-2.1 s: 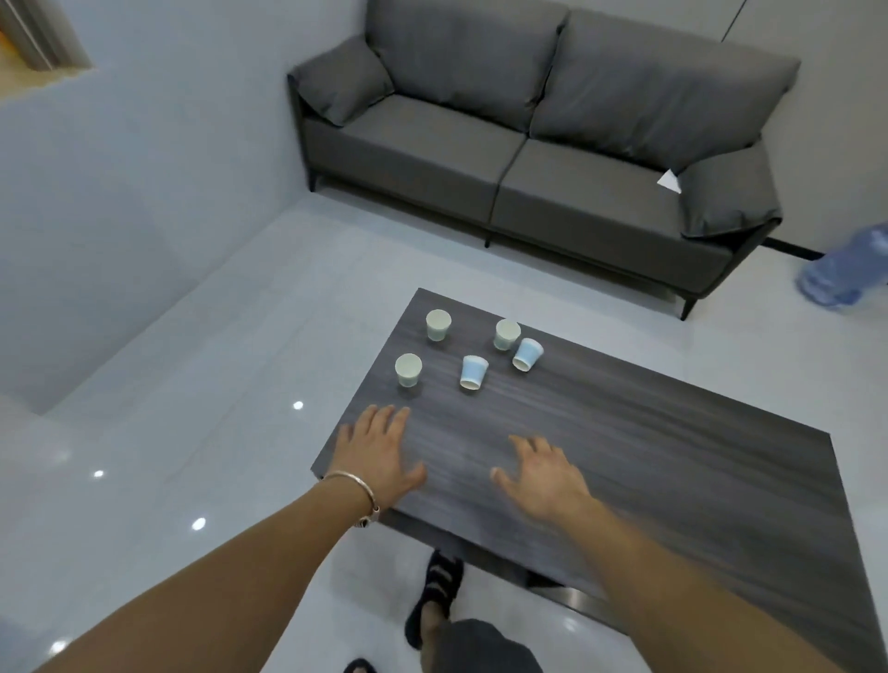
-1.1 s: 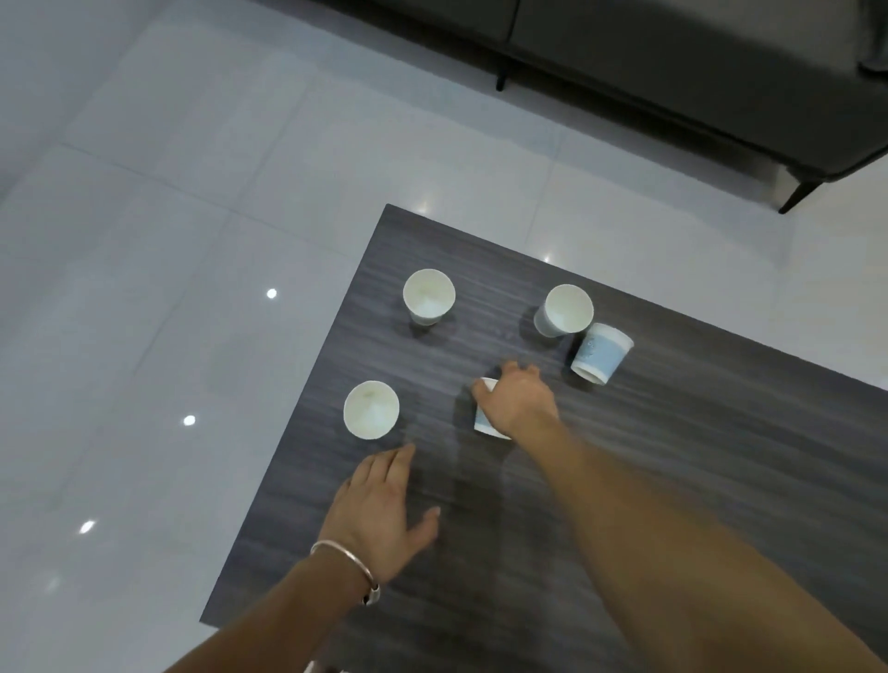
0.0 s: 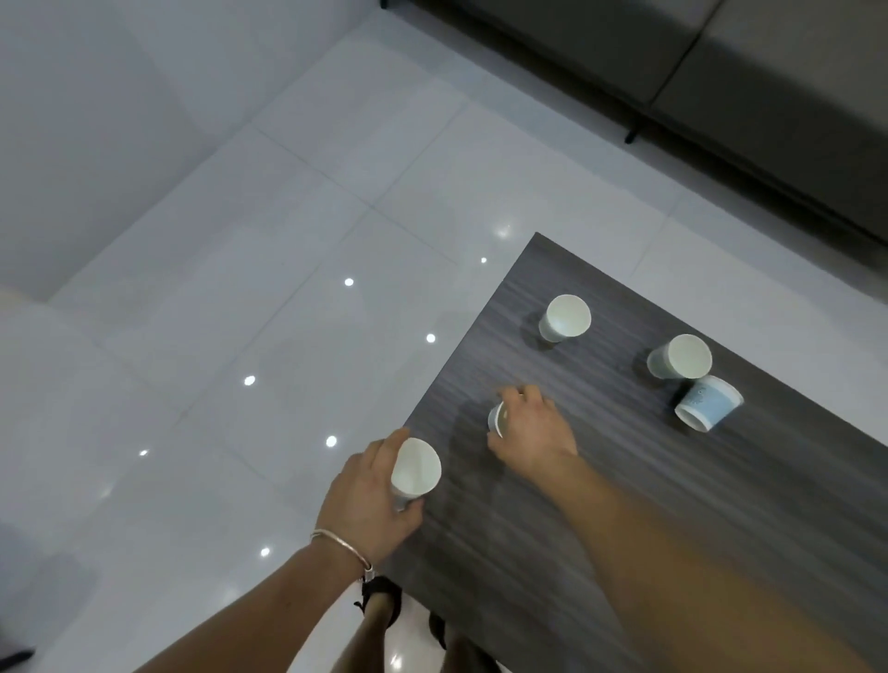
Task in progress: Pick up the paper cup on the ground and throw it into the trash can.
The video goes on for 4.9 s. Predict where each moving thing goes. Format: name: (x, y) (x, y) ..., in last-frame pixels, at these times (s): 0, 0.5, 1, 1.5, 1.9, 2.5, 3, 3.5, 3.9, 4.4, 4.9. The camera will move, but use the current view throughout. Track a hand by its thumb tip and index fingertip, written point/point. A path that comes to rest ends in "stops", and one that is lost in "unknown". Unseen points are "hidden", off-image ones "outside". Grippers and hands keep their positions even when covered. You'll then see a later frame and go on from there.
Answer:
blue and white paper cup: (413, 470) (669, 535) hidden hidden hidden hidden hidden hidden hidden hidden outside
blue and white paper cup: (498, 419) (773, 611) hidden hidden hidden hidden hidden hidden hidden hidden outside
left hand: (426, 500)/(408, 430) (651, 593)/(701, 472) unknown
right hand: (490, 432)/(502, 397) (790, 659)/(831, 577) unknown

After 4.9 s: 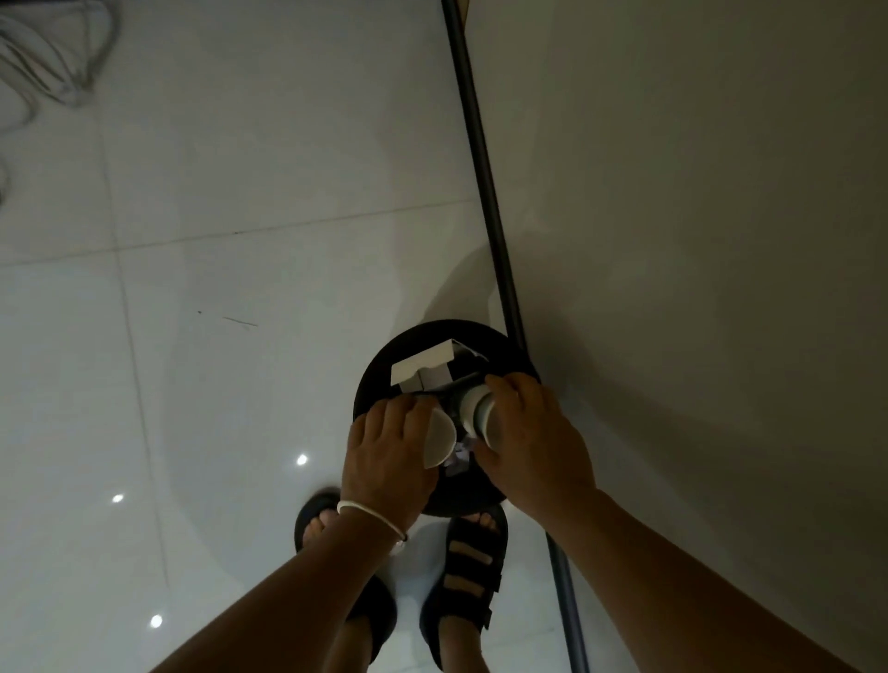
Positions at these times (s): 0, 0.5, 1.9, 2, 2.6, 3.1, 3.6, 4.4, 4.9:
left hand: (433, 479)/(425, 411) (454, 452)/(420, 393) unknown
right hand: (468, 444)/(489, 374) (452, 466)/(476, 383) unknown

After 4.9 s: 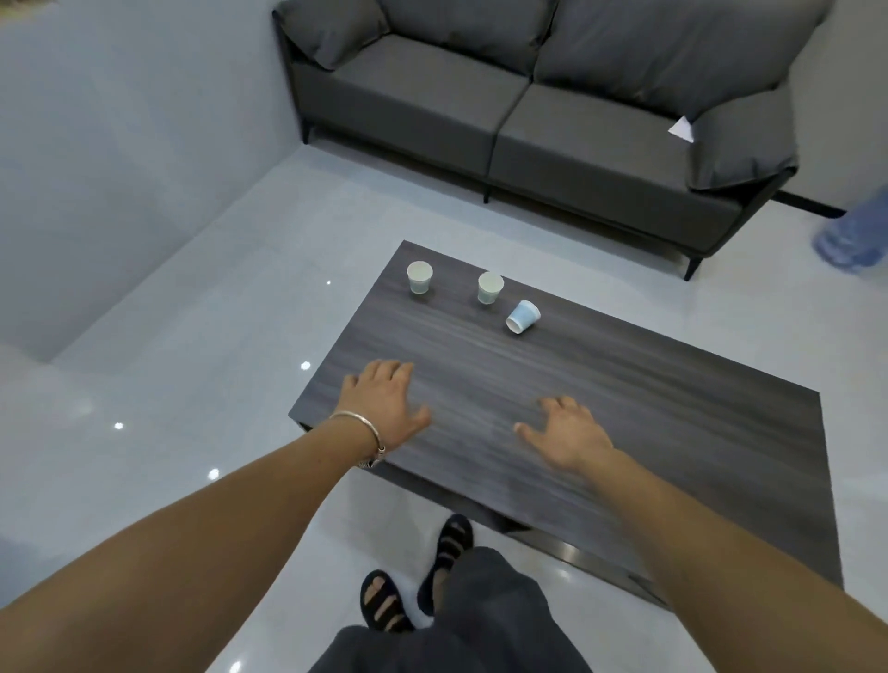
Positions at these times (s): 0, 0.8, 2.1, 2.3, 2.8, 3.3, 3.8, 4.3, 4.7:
blue and white paper cup: (523, 316) (521, 317) (410, 305) (434, 298) (645, 476) outside hidden hidden hidden
blue and white paper cup: (490, 287) (490, 287) (459, 300) (489, 304) (705, 584) outside hidden hidden hidden
left hand: (427, 404)/(410, 358) (485, 329)/(474, 307) (410, 314)/(408, 286) (429, 313)/(437, 274) (619, 492)/(656, 458) outside unknown
right hand: (514, 423)/(540, 397) (522, 299)/(540, 306) (453, 302)/(464, 284) (481, 307)/(498, 288) (682, 579)/(730, 577) outside unknown

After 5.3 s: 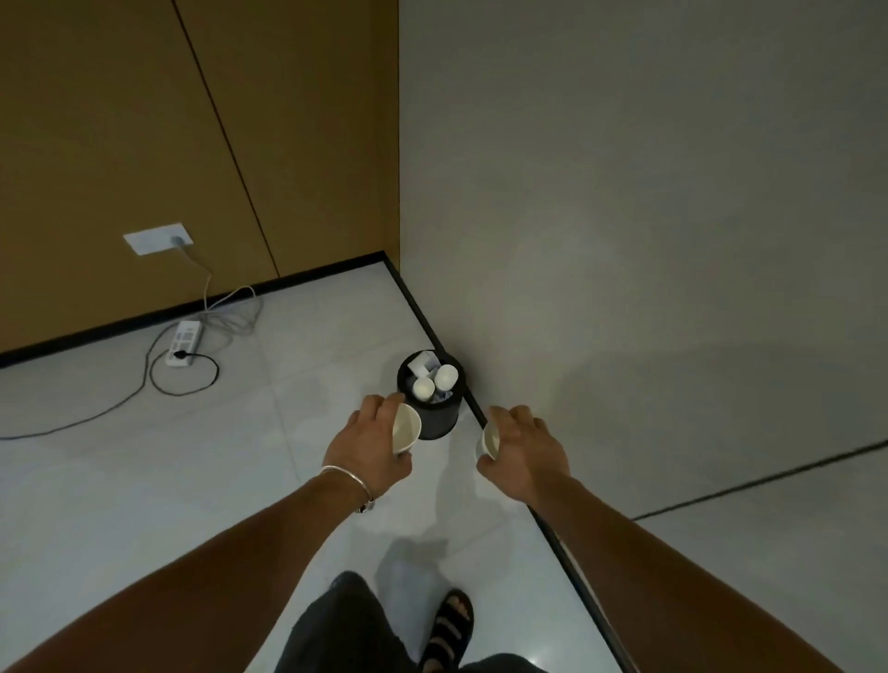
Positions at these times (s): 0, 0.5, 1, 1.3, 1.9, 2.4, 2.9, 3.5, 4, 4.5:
blue and white paper cup: (405, 429) (418, 343) (433, 379) (428, 387) (428, 383) hidden hidden hidden hidden hidden
blue and white paper cup: (490, 441) (465, 341) (446, 366) (444, 374) (442, 376) hidden hidden hidden hidden hidden
left hand: (412, 453)/(400, 393) (424, 356)/(414, 325) (438, 385)/(428, 371) (428, 397)/(421, 378) (436, 388)/(423, 374) (369, 347)/(345, 340) (274, 486)/(212, 514) unknown
right hand: (479, 455)/(491, 406) (457, 347)/(465, 323) (443, 375)/(445, 354) (441, 385)/(442, 365) (441, 389)/(441, 363) (386, 345)/(382, 323) (299, 457)/(253, 432) outside unknown

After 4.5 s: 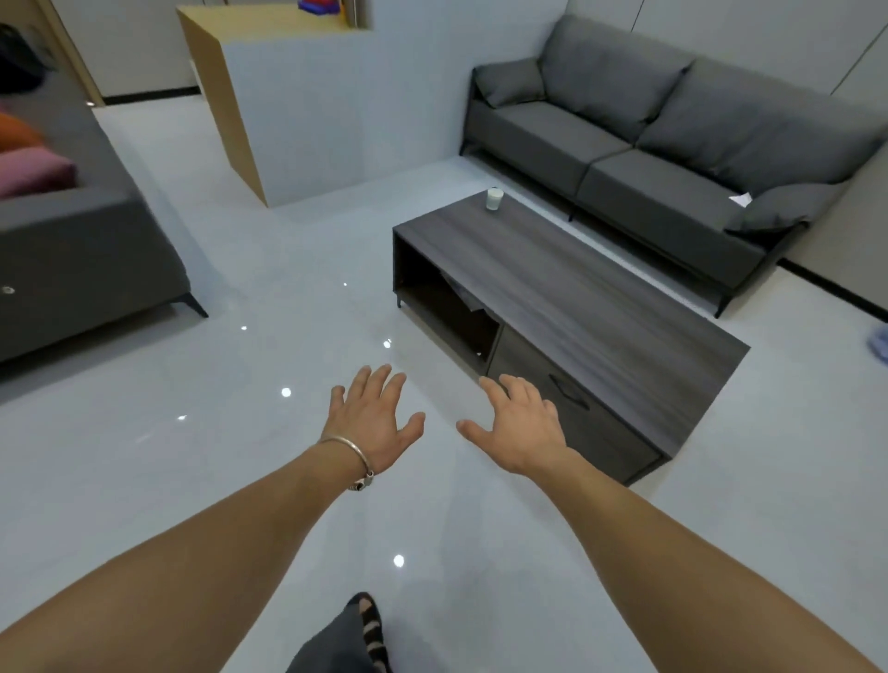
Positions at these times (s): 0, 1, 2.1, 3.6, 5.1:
blue and white paper cup: (494, 198) (494, 198) (494, 198) (442, 185) outside
left hand: (417, 412)/(399, 370) (399, 177)/(389, 167) (459, 163)/(462, 157) (428, 179)/(453, 174) outside
right hand: (460, 417)/(484, 374) (429, 189)/(444, 179) (474, 176)/(489, 177) (436, 161)/(463, 177) outside

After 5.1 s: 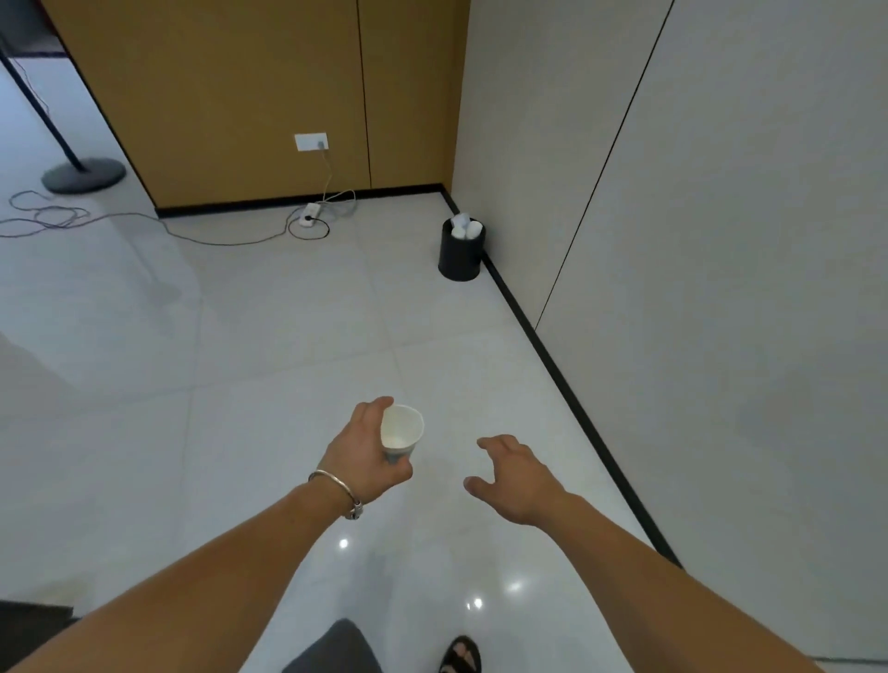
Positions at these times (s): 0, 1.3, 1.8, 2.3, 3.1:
blue and white paper cup: (401, 430) (465, 149) (461, 161) (465, 224) (463, 234)
left hand: (409, 460)/(389, 399) (469, 159)/(465, 141) (463, 167)/(462, 155) (465, 226)/(465, 221) (466, 235)/(461, 231)
right hand: (466, 477)/(481, 436) (494, 167)/(500, 162) (476, 165)/(485, 163) (472, 220)/(478, 218) (469, 228)/(476, 225)

